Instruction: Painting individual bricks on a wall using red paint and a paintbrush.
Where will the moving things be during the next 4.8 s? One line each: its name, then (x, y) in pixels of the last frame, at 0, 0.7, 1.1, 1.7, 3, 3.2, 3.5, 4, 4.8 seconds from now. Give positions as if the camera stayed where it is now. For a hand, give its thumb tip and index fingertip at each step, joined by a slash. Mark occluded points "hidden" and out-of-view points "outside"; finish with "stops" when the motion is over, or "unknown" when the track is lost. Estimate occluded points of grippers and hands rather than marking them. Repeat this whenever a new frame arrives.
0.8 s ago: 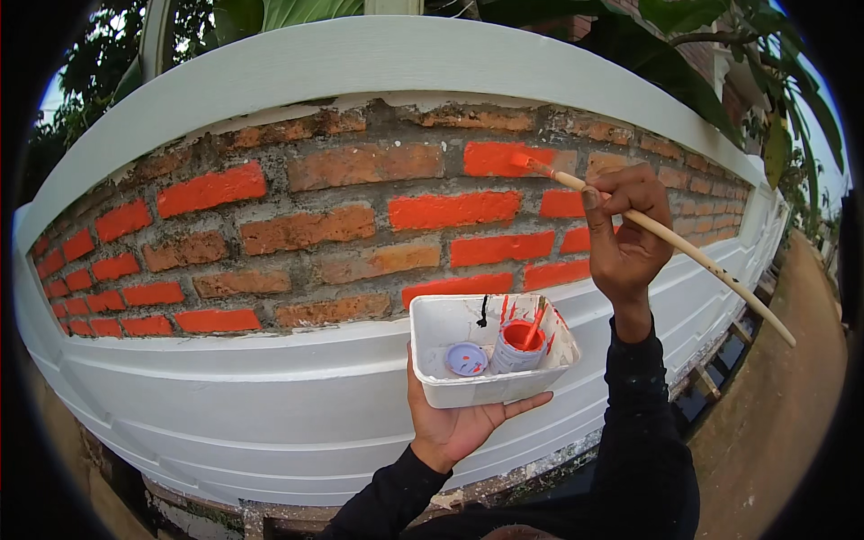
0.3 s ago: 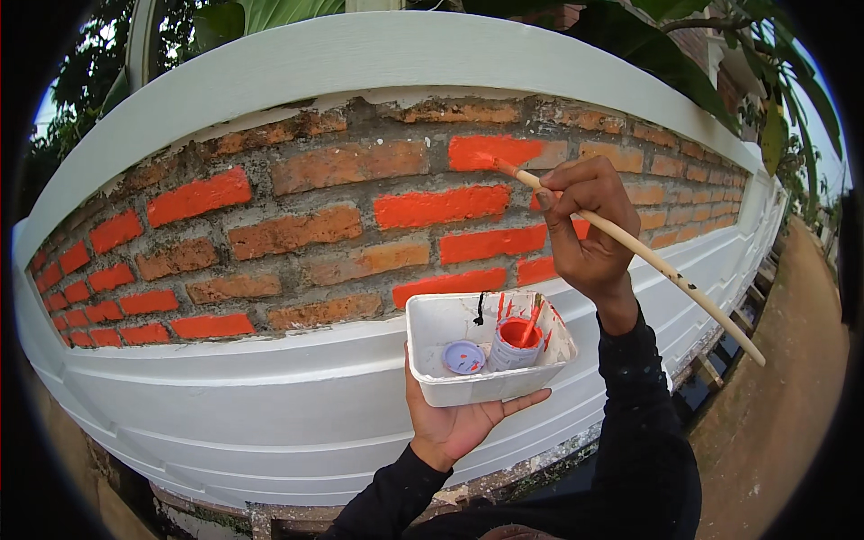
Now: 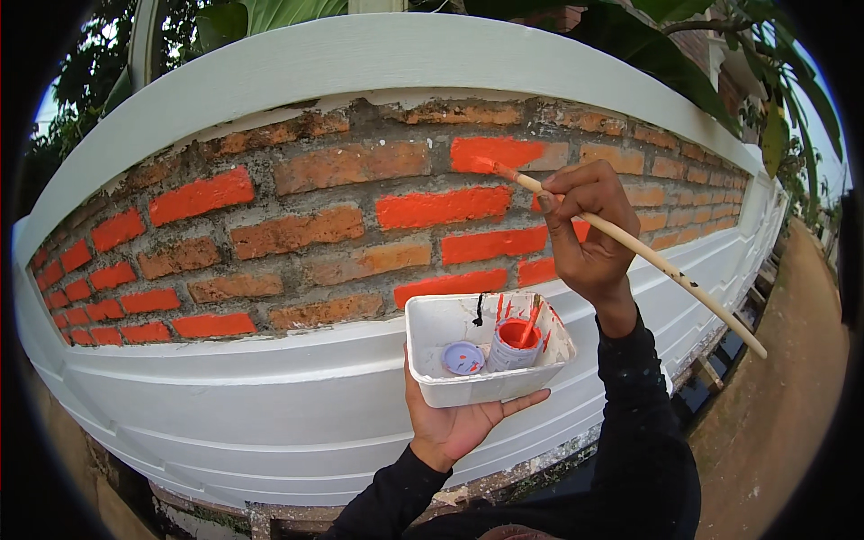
long wooden paintbrush: (637, 247) (645, 189) (637, 188) (673, 198) (672, 235) (660, 233) (673, 242) (663, 239) (686, 233)
right hand: (553, 198)/(571, 210) (595, 174)/(618, 174) (580, 172)/(603, 174) (622, 174)/(643, 180) (597, 181)/(618, 195) (588, 181)/(607, 196) (608, 181)/(626, 195) (583, 187)/(605, 199) (609, 182)/(628, 193)

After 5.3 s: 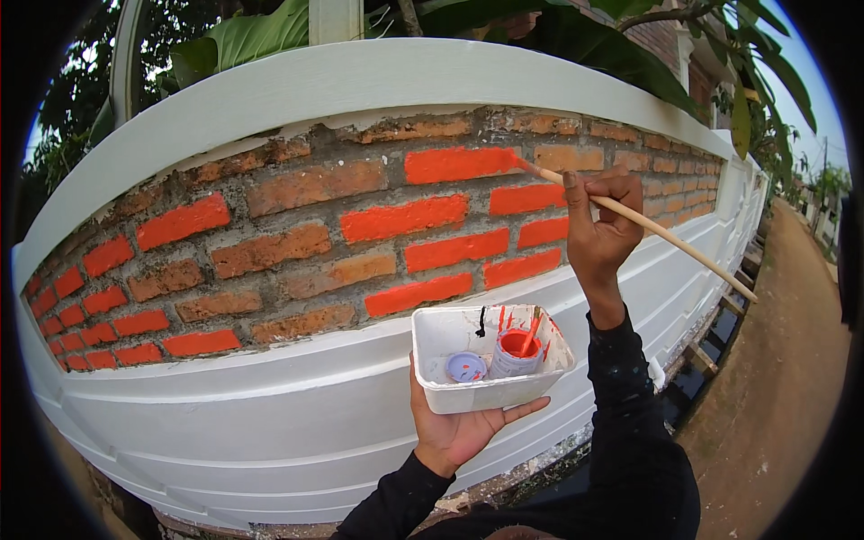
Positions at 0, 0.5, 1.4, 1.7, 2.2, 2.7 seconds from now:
long wooden paintbrush: (643, 221) (640, 167) (642, 113) (641, 128) (654, 137) (645, 138)
right hand: (558, 176)/(576, 188) (582, 163)/(604, 155) (574, 135)/(588, 124) (578, 145)/(593, 135) (573, 149)/(587, 145) (567, 154)/(581, 151)

